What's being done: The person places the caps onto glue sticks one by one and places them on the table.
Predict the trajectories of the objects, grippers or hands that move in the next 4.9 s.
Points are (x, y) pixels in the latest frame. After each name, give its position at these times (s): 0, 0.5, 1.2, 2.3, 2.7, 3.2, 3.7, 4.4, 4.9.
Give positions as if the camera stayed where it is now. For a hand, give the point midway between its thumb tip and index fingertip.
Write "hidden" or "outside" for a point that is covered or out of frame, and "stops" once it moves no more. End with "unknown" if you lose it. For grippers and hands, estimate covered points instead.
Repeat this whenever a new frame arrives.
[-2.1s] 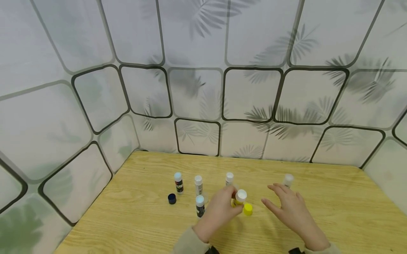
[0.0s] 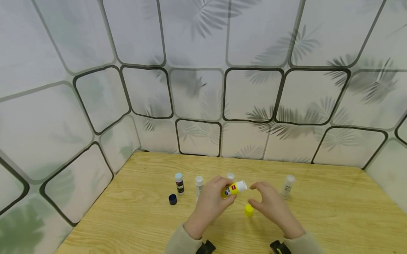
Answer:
yellow cap: (249, 210) (249, 210) (248, 209) (249, 212) (250, 212) (250, 204) (252, 190) stops
right hand: (249, 194) (245, 202) (246, 210) (249, 215) (248, 214) (248, 203) (252, 190) stops

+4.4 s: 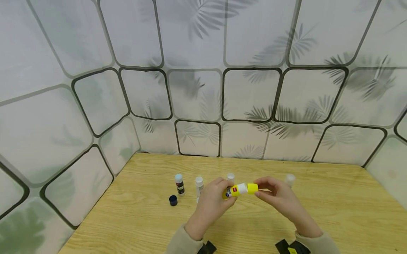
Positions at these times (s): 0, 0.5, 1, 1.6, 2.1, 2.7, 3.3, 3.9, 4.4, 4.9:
yellow glue stick: (235, 190) (236, 192) (237, 193) (238, 193) (239, 194) (239, 195) stops
left hand: (235, 192) (236, 194) (237, 195) (238, 195) (239, 196) stops

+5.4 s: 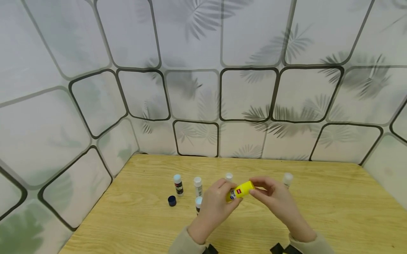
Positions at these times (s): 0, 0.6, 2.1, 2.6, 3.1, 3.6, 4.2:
yellow glue stick: (238, 193) (235, 189) (238, 189) (239, 191) (240, 191) (240, 192) (245, 187)
yellow cap: (249, 186) (245, 181) (249, 177) (246, 178) (246, 179) (246, 179) (252, 175)

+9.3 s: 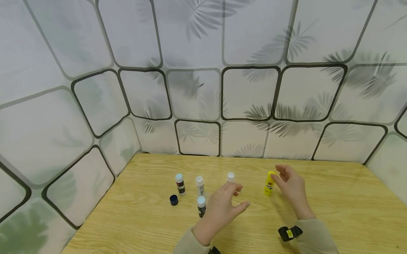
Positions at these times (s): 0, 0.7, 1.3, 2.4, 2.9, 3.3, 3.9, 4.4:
left hand: (247, 195) (245, 196) (244, 195) (243, 197) (239, 191) (235, 186) (237, 174) (235, 174)
right hand: (273, 170) (268, 170) (261, 182) (255, 191) stops

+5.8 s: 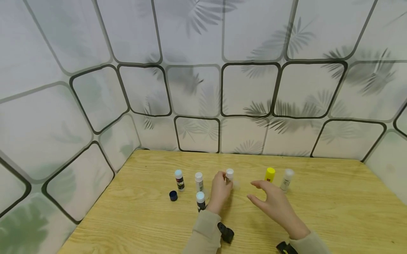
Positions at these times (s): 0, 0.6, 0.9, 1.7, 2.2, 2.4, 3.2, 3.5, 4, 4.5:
white glue stick: (229, 179) (229, 179) (229, 179) (235, 175) (239, 177) (238, 180) (230, 189) stops
left hand: (230, 178) (230, 180) (230, 180) (236, 175) (238, 179) (237, 183) (227, 191) stops

